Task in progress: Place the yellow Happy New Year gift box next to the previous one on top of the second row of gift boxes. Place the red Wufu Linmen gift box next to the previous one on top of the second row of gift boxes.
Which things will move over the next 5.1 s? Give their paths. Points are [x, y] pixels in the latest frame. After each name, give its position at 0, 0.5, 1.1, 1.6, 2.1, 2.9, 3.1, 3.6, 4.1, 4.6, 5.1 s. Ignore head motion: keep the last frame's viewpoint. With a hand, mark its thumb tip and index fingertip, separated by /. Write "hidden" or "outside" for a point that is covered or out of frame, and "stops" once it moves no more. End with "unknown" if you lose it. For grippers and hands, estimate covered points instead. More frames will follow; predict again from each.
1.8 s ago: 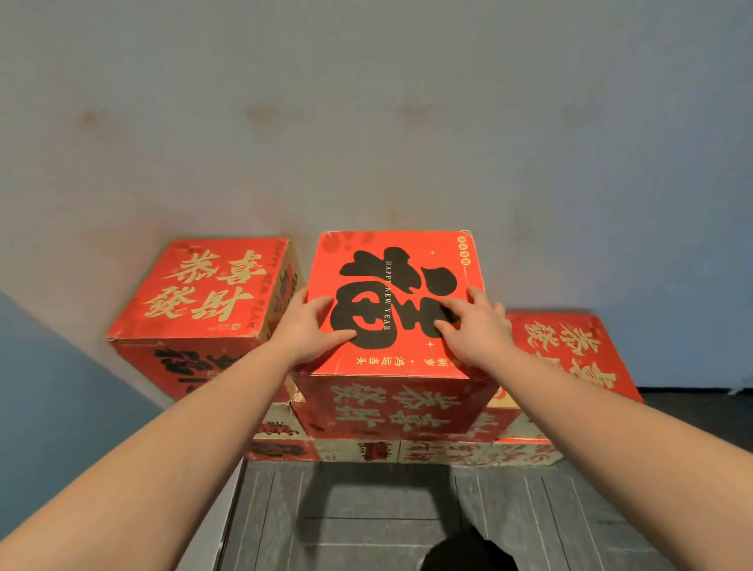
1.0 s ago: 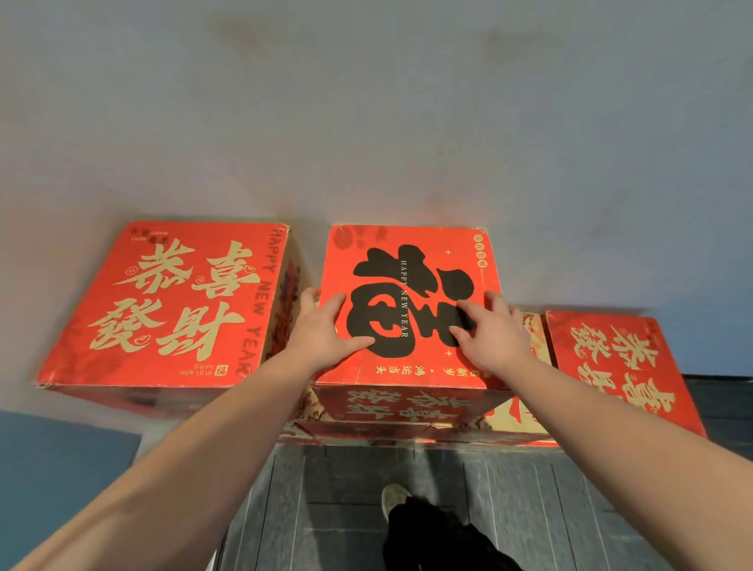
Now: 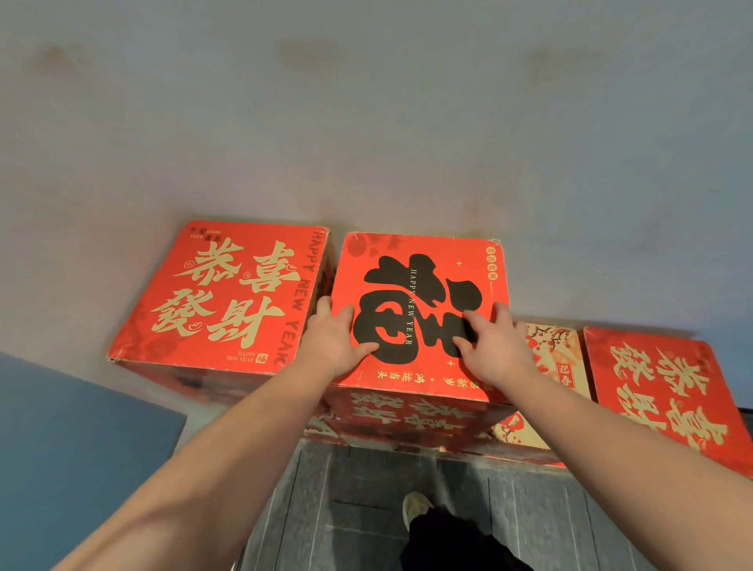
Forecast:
red gift box with large black Fu character: [418, 324] [402, 321] [396, 324] [406, 339] [406, 339] hidden hidden hidden hidden hidden hidden
left hand: [377, 344]/[351, 310] [361, 342]/[336, 306] [327, 348]/[298, 313] [270, 410]/[238, 360] outside unknown
right hand: [457, 333]/[464, 307] [438, 332]/[447, 306] [430, 336]/[439, 314] [392, 389]/[406, 358] outside/[186, 562] unknown

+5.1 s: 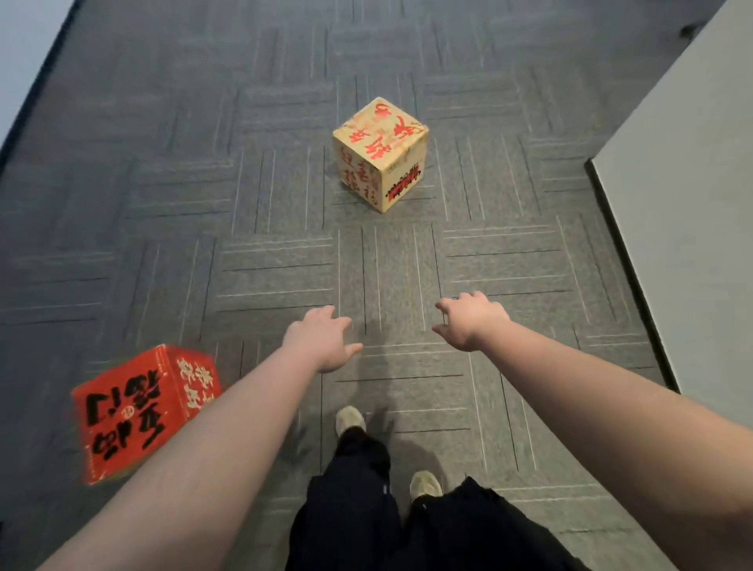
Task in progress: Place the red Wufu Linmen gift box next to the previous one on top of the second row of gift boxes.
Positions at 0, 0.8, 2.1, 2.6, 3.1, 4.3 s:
yellow Happy New Year gift box: [380, 151] [380, 151] [384, 159] [398, 154] [461, 146] outside
left hand: [362, 342]/[347, 318] [364, 112]/[360, 107] [369, 128]/[372, 111] [386, 116]/[391, 101] [454, 87]/[480, 72] outside
right hand: [433, 324]/[442, 308] [400, 119]/[410, 118] [387, 142]/[409, 136] [409, 129]/[427, 131] [471, 117]/[496, 127] outside

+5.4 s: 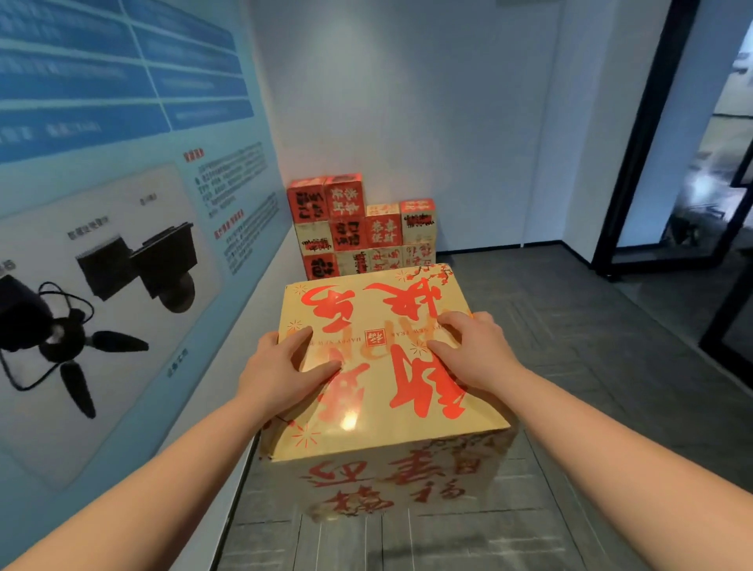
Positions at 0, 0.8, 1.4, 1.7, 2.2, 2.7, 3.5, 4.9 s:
yellow Happy New Year gift box: [382, 371] [413, 212] [404, 182] [398, 173] [399, 162] [395, 154] [391, 163] [383, 176]
left hand: [341, 356]/[310, 320] [395, 199]/[386, 188] [392, 172]/[381, 168] [387, 163]/[380, 160] [389, 155]/[382, 153] [386, 148]/[380, 146] [383, 160]/[377, 158] [375, 176]/[371, 175]
right hand: [426, 338]/[436, 314] [438, 197]/[447, 191] [421, 169]/[425, 166] [413, 162]/[418, 160] [411, 153]/[414, 152] [405, 146]/[409, 145] [402, 161]/[403, 160] [395, 173]/[395, 172]

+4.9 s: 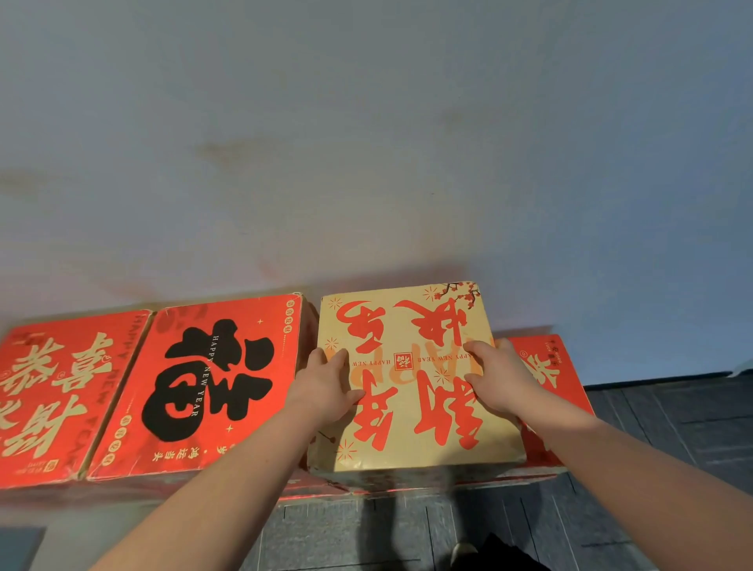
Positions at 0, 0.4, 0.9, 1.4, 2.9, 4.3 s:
yellow Happy New Year gift box: [406, 377] [400, 375] [378, 373] [374, 374] hidden hidden
left hand: [367, 386]/[343, 346] [361, 382]/[343, 345] [342, 382]/[325, 346] [352, 377]/[335, 346] unknown
right hand: [468, 369]/[465, 339] [460, 366]/[458, 337] [438, 364]/[435, 333] [434, 368]/[430, 335] unknown

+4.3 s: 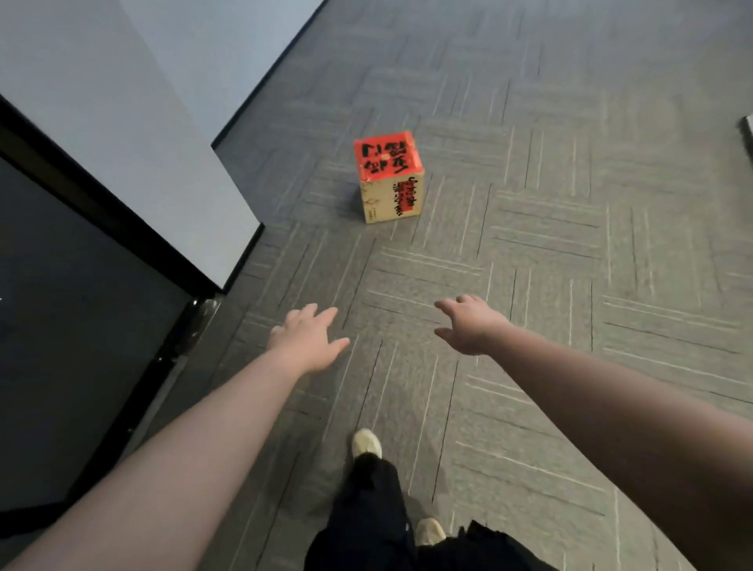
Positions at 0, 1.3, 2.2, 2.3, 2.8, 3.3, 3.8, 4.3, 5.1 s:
red Wufu Linmen gift box: [389, 175] [389, 175] [389, 175] [387, 177] [389, 182] [365, 145] [299, 62] [225, 44] [125, 381]
left hand: [347, 335]/[333, 304] [378, 105]/[367, 100] [385, 154]/[370, 144] [384, 157]/[368, 146] [380, 164]/[364, 153] [358, 116]/[338, 114] [300, 7]/[267, 15] outside [159, 311]/[22, 475]
right hand: [434, 329]/[438, 299] [413, 105]/[416, 101] [405, 150]/[408, 139] [405, 153]/[409, 142] [402, 156]/[404, 147] [381, 106]/[381, 100] outside outside [86, 204]/outside

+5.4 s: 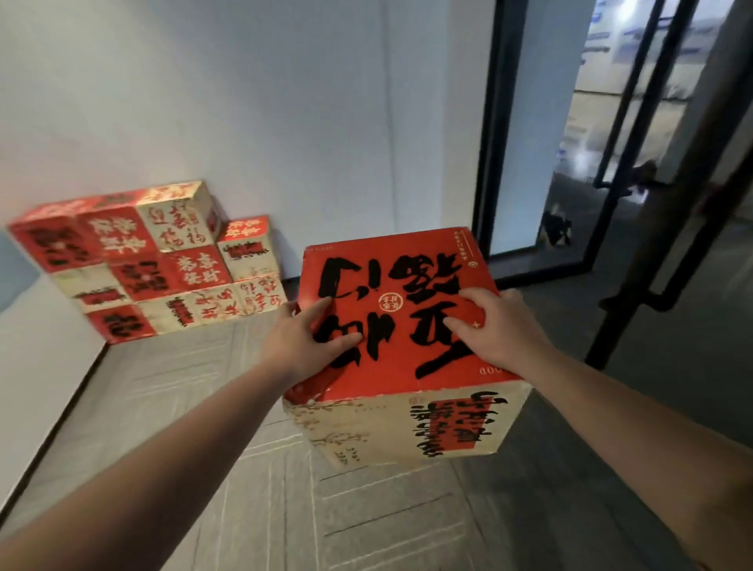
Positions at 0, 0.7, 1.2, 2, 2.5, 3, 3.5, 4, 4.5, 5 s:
red Wufu Linmen gift box: [398, 339] [224, 230] [228, 191] [223, 168] [224, 167] [225, 176] [230, 181] [227, 182] [222, 182] [221, 182]
left hand: [358, 331]/[328, 291] [199, 226]/[187, 212] [211, 191]/[200, 183] [209, 164]/[205, 160] [214, 165]/[209, 163] [215, 177]/[212, 175] [221, 183]/[217, 180] [218, 186]/[212, 182] [213, 185]/[205, 182] [210, 186]/[204, 182]
right hand: [442, 315]/[456, 286] [249, 214]/[264, 202] [247, 181]/[257, 174] [238, 162]/[247, 158] [238, 162]/[246, 160] [239, 174]/[247, 172] [245, 180]/[253, 177] [241, 181]/[249, 178] stops

